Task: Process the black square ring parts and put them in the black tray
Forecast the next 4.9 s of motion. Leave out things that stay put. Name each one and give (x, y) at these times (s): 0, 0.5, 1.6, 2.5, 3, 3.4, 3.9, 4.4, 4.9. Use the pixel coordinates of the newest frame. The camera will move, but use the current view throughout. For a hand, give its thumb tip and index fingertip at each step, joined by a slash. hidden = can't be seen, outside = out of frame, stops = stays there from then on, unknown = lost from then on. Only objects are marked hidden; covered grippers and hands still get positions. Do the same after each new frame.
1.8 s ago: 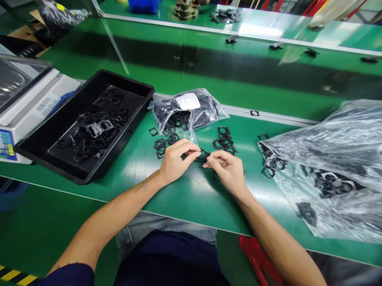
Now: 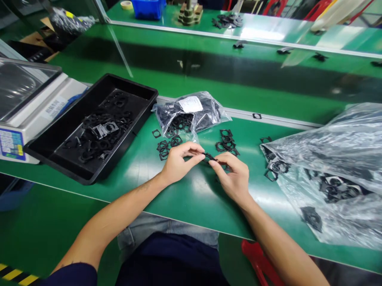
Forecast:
left hand: (205, 154)/(203, 152) (206, 156)/(203, 156) (205, 154)/(202, 155) (205, 157)/(207, 157) (208, 159)/(204, 160) (207, 159)/(204, 161) (206, 159)/(204, 161) (206, 157)/(203, 158) (208, 159)/(205, 158)
right hand: (209, 159)/(211, 163) (210, 159)/(211, 163) (209, 161)/(209, 164) (212, 156)/(214, 156) (211, 159)/(211, 161) (212, 160)/(212, 162) (211, 161)/(211, 163) (209, 160)/(209, 160) (210, 160)/(214, 161)

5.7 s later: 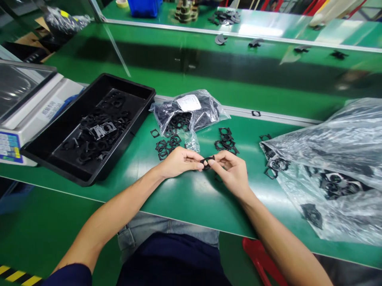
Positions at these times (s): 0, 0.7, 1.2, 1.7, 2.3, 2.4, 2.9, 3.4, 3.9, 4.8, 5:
black square ring part: (207, 163) (208, 161) (207, 157) (204, 157) (204, 155) (205, 155) (204, 158) stops
left hand: (206, 168)/(206, 163) (208, 160)/(206, 158) (206, 159)/(207, 153) (208, 158)/(200, 151) (208, 155)/(199, 150) (207, 156)/(200, 150) (207, 159)/(202, 156) (210, 158)/(202, 154) (207, 156)/(201, 153) stops
right hand: (206, 159)/(212, 162) (209, 157)/(216, 160) (205, 158)/(206, 156) (204, 159)/(208, 162) (203, 159)/(205, 159) (204, 158)/(206, 160) (205, 158)/(207, 161) (205, 159)/(209, 163) (206, 158)/(210, 161) (208, 158)/(209, 167) (208, 158)/(208, 162)

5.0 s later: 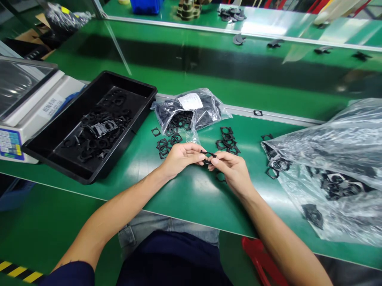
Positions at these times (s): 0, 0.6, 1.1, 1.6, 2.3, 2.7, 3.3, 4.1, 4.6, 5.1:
left hand: (208, 155)/(205, 152) (208, 156)/(206, 153) (208, 155)/(205, 156) (209, 159)/(203, 162) (210, 157)/(205, 157) (208, 157)/(204, 153) (208, 156)/(201, 154) (209, 157)/(207, 154) (209, 156)/(206, 155) (208, 155)/(205, 157)

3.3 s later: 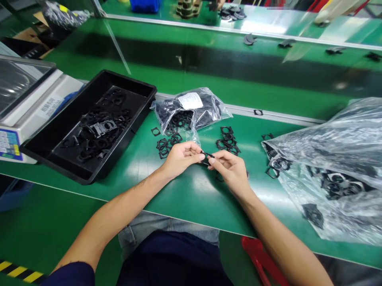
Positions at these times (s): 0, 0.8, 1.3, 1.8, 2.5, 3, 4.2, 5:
left hand: (209, 156)/(201, 154) (209, 157)/(207, 154) (210, 157)/(207, 155) (208, 155)/(205, 157) (209, 156)/(205, 154) (207, 154)/(202, 151) (204, 158)/(203, 154) (201, 154)/(202, 153)
right hand: (207, 158)/(210, 160) (208, 159)/(210, 160) (208, 159)/(210, 160) (208, 158)/(211, 162) (210, 156)/(211, 157) (210, 156)/(210, 155) (209, 158)/(211, 156) (221, 148)/(219, 145)

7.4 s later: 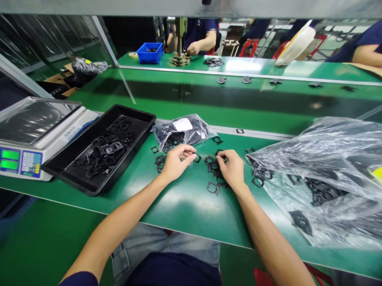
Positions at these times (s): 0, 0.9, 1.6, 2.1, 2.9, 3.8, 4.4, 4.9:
black square ring part: (196, 157) (197, 165) (196, 164) (198, 164) (199, 165) stops
left hand: (194, 154)/(194, 152) (195, 161)/(193, 163) (193, 160)/(191, 162) (196, 163)/(194, 162) (196, 163)/(194, 164) (195, 165)/(192, 167) (195, 165)/(193, 166) (198, 165)/(195, 164)
right hand: (217, 155)/(216, 157) (199, 163)/(201, 161) (197, 165)/(198, 163) (199, 165)/(200, 163) (201, 164)/(201, 166) (202, 167)/(200, 168) (199, 166)/(201, 167) (197, 166)/(204, 167)

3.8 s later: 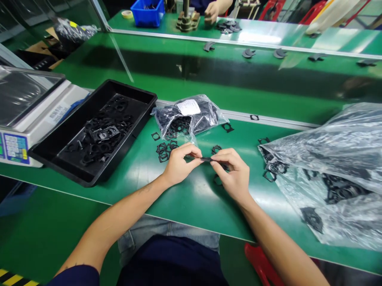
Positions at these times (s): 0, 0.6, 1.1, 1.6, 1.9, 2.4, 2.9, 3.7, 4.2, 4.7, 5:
left hand: (205, 157)/(200, 159) (204, 157)/(202, 158) (209, 158)/(203, 156) (209, 167)/(203, 162) (210, 160)/(200, 160) (206, 156)/(201, 151) (207, 158)/(202, 152) (206, 158)/(203, 156) (208, 161)/(204, 160) stops

